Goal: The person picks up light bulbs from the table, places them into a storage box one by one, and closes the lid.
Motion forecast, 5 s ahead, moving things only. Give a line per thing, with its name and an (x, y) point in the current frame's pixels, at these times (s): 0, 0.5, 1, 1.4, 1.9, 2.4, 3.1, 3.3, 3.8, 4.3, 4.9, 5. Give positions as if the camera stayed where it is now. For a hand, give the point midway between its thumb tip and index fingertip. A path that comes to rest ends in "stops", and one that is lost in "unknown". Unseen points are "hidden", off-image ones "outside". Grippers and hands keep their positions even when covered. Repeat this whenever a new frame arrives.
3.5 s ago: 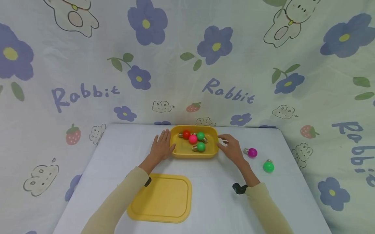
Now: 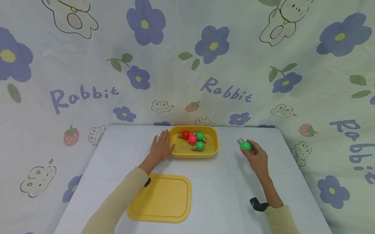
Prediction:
green light bulb: (246, 146) (227, 142) (206, 140) (193, 140) (184, 142) (181, 147) (180, 149) stops
right hand: (239, 146) (220, 141) (198, 140) (185, 140) (177, 142) (173, 147) (172, 149) (172, 149) (179, 146) (204, 143) (236, 147) (239, 147)

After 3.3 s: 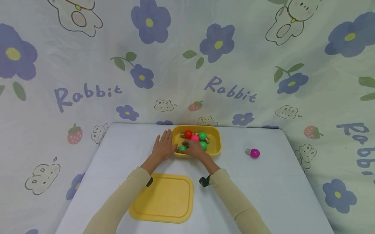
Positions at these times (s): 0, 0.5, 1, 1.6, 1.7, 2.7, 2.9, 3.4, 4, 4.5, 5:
purple light bulb: (254, 153) (254, 153) (254, 153) (254, 153) (254, 153) (255, 153) (255, 153) (255, 152) (252, 149) (242, 141) (226, 138)
right hand: (175, 149) (181, 146) (207, 143) (239, 147) (243, 148) (249, 151) (248, 152) (248, 153) (246, 148) (235, 141) (218, 138)

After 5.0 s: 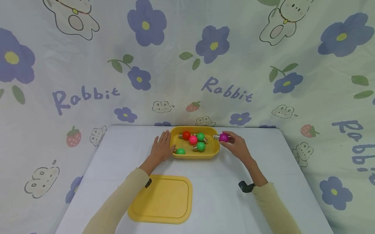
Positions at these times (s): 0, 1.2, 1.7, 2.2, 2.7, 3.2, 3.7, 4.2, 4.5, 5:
purple light bulb: (223, 138) (190, 142) (187, 142) (185, 143) stops
right hand: (216, 138) (181, 142) (178, 142) (176, 143) (176, 143) (176, 143) (177, 143) (177, 143) (181, 147) (188, 157)

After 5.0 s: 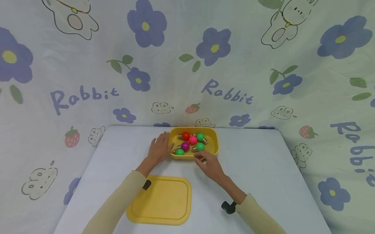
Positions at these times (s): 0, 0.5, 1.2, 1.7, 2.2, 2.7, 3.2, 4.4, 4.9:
yellow box lid: (159, 200) (159, 200) (159, 200) (159, 200) (160, 199) (161, 198) (163, 194) (172, 177) (183, 162)
left hand: (164, 139) (155, 147) (135, 174) (128, 192) (127, 194) (128, 193) (129, 196) (138, 181) (147, 166)
right hand: (188, 159) (190, 176) (187, 194) (186, 202) (183, 204) (183, 204) (186, 199) (194, 181) (204, 167)

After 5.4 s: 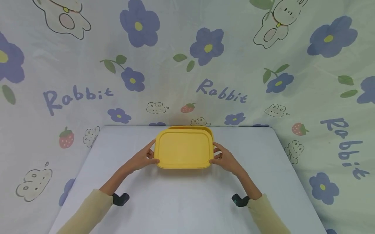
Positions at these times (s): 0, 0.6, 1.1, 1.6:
yellow box lid: (184, 149) (188, 141) stops
left hand: (151, 151) (157, 142) (159, 139) (159, 139)
right hand: (205, 153) (208, 144) stops

